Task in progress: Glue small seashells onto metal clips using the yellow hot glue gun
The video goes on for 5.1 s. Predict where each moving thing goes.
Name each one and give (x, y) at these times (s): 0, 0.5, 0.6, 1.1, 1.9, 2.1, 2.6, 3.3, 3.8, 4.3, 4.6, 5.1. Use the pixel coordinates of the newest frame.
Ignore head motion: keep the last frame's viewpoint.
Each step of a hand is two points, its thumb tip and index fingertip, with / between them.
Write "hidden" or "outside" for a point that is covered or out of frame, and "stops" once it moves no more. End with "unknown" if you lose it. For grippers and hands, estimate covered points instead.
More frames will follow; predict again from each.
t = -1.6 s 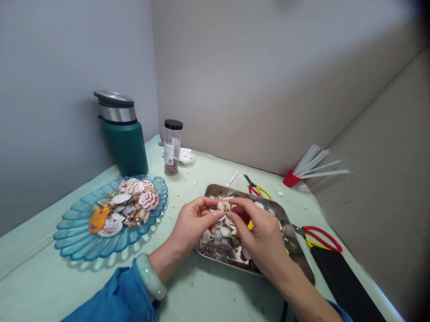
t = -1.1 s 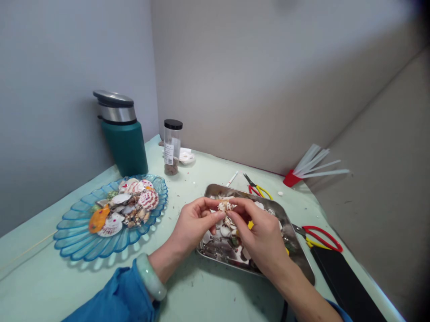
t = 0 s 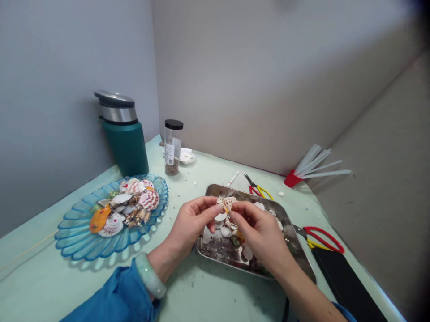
left hand: (224, 206)/(224, 204) (230, 212)/(230, 207) (230, 212)/(230, 207) (232, 214)/(231, 210) (230, 216)/(228, 203) (230, 219)/(228, 205) (230, 216)/(228, 209) stops

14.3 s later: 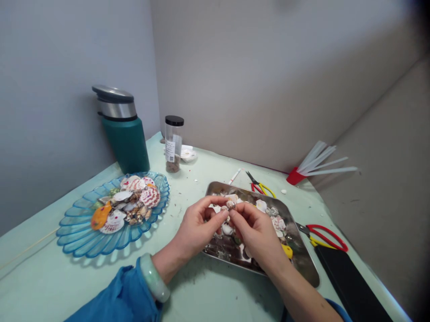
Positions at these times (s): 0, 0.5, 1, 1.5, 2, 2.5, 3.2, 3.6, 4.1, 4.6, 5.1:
left hand: (228, 210)/(228, 202) (228, 210)/(228, 202) (227, 210)/(230, 206) (227, 209)/(230, 206) (227, 210)/(230, 207) (227, 209)/(225, 203) (227, 209)/(226, 206) (227, 212)/(225, 206) (227, 211)/(224, 211) (228, 214)/(226, 216) (230, 215)/(226, 216)

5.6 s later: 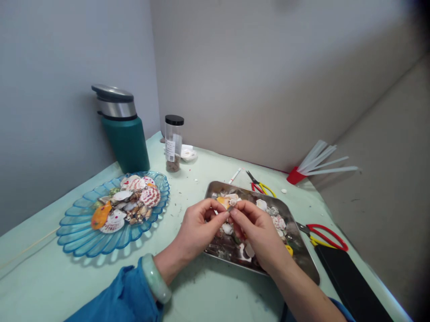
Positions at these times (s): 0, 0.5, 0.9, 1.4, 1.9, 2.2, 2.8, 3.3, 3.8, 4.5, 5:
yellow hot glue gun: (289, 250) (289, 250) (289, 250) (254, 229) (265, 228) (302, 200) (279, 237) (265, 243) (261, 244) stops
left hand: (229, 213)/(225, 215) (230, 214)/(226, 213) (228, 211)/(224, 212) (226, 211)/(225, 213) (224, 210)/(223, 213) (221, 209)/(221, 212) stops
right hand: (229, 208)/(234, 219) (230, 209)/(232, 216) (229, 209)/(232, 218) (257, 236)/(257, 225) (264, 234)/(264, 222) (299, 217)/(292, 225) (262, 246)/(266, 247) (256, 249)/(253, 241) stops

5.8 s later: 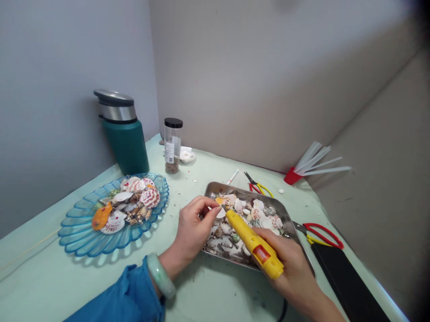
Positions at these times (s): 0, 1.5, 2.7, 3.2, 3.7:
yellow hot glue gun: (254, 243) (271, 235) (231, 242) stops
right hand: (255, 247)/(247, 237) (276, 248)/(268, 233) (249, 217)/(249, 221) (240, 211)/(232, 208) (238, 212)/(232, 217)

